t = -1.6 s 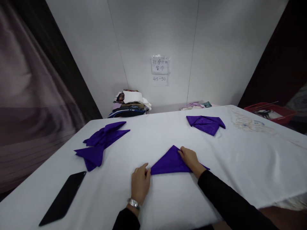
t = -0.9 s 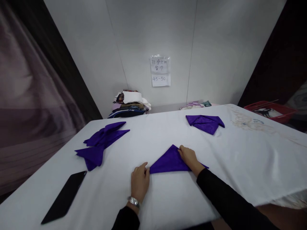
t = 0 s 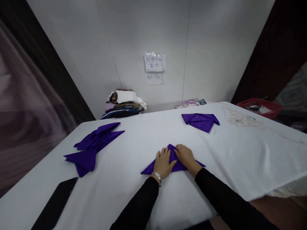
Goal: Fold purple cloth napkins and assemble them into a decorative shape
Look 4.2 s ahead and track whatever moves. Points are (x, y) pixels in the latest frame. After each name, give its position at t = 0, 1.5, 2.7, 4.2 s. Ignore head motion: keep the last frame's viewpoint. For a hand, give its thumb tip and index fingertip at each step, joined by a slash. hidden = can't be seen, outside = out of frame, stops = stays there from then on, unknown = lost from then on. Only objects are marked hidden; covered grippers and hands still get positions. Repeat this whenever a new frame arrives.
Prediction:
left hand: (175, 161)/(171, 150) (174, 162)/(172, 151) (168, 160)/(165, 150) (152, 165)/(150, 163)
right hand: (175, 150)/(175, 150) (170, 173)/(168, 154) (166, 160)/(165, 149) unknown

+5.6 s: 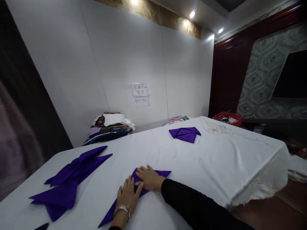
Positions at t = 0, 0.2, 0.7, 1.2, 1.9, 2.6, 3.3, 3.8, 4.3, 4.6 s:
left hand: (138, 189)/(137, 180) (144, 186)/(133, 178) (143, 188)/(135, 179) (144, 189)/(135, 179) (119, 198)/(114, 191) unknown
right hand: (136, 184)/(135, 173) (150, 175)/(149, 166) (147, 180)/(146, 168) unknown

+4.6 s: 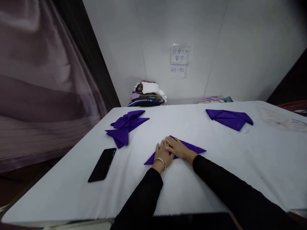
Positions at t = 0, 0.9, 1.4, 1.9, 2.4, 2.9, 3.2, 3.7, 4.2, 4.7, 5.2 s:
left hand: (173, 152)/(169, 140) (156, 156)/(153, 150) (170, 154)/(163, 144) (176, 154)/(168, 143) (176, 153)/(171, 142) (177, 152)/(170, 142) (171, 145)/(168, 140) (166, 152)/(162, 145) (175, 146)/(172, 139) (174, 146)/(170, 139) (170, 142)/(171, 140)
right hand: (166, 149)/(164, 139) (165, 151)/(164, 141) (165, 151)/(164, 141) (169, 145)/(166, 138) (169, 148)/(168, 138) (198, 146)/(196, 138) (189, 159)/(185, 147) (190, 147)/(183, 144) (180, 155)/(176, 146) (194, 140)/(193, 133) (185, 164)/(178, 155)

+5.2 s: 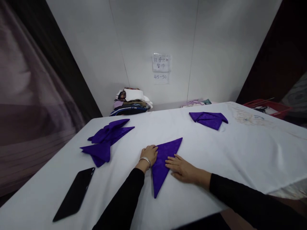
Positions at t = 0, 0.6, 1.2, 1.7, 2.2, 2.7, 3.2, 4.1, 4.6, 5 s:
purple cloth napkin: (162, 160) (163, 159) (163, 159) (162, 159) (165, 153) (170, 158) (170, 156) stops
left hand: (157, 151)/(158, 148) (156, 152)/(157, 145) (161, 158)/(160, 150) (152, 155)/(159, 148) (149, 157)/(158, 149) (154, 167)/(157, 164) (155, 158)/(157, 153) (158, 158)/(159, 156) (159, 158)/(157, 155) (158, 158)/(157, 161)
right hand: (174, 172)/(166, 164) (174, 168)/(166, 162) (173, 150)/(171, 143) (172, 171)/(162, 167) (164, 167)/(158, 166) (174, 162)/(172, 161) (177, 147)/(175, 141) (179, 145)/(178, 137) stops

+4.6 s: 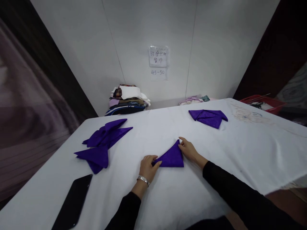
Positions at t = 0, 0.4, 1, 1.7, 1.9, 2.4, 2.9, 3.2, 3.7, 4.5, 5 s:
left hand: (160, 161)/(158, 158) (160, 161)/(158, 164) (158, 159)/(159, 163) (158, 159)/(159, 163) (152, 159)/(153, 163) (156, 166)/(154, 164) (155, 165)/(155, 166) (158, 164)/(158, 166) (161, 160)/(162, 155) (176, 168)/(169, 153) (165, 159)/(167, 154)
right hand: (180, 145)/(178, 137) (179, 145)/(177, 136) (179, 145)/(177, 139) (166, 161)/(164, 150) (166, 162)/(164, 150) (168, 158)/(165, 147) (167, 158)/(162, 154) (167, 156)/(163, 152) (171, 151)/(169, 145) (182, 144)/(177, 135) (182, 149)/(175, 144)

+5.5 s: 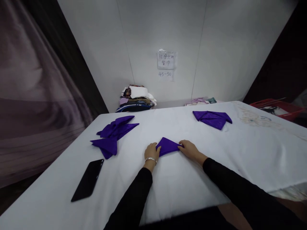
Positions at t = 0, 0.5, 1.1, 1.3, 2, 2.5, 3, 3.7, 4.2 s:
left hand: (159, 146)/(157, 144) (165, 154)/(162, 146) (156, 158)/(155, 150) (157, 158)/(155, 150) (152, 155)/(152, 155) (156, 155)/(154, 152) (153, 154)/(155, 152) (151, 155)/(152, 155) (151, 154)/(156, 152)
right hand: (179, 146)/(179, 144) (165, 154)/(163, 143) (174, 152)/(171, 142) (175, 152)/(171, 142) (174, 151)/(170, 144) (167, 153)/(164, 146) (168, 150)/(164, 147) (165, 151)/(162, 147) (163, 150)/(160, 149)

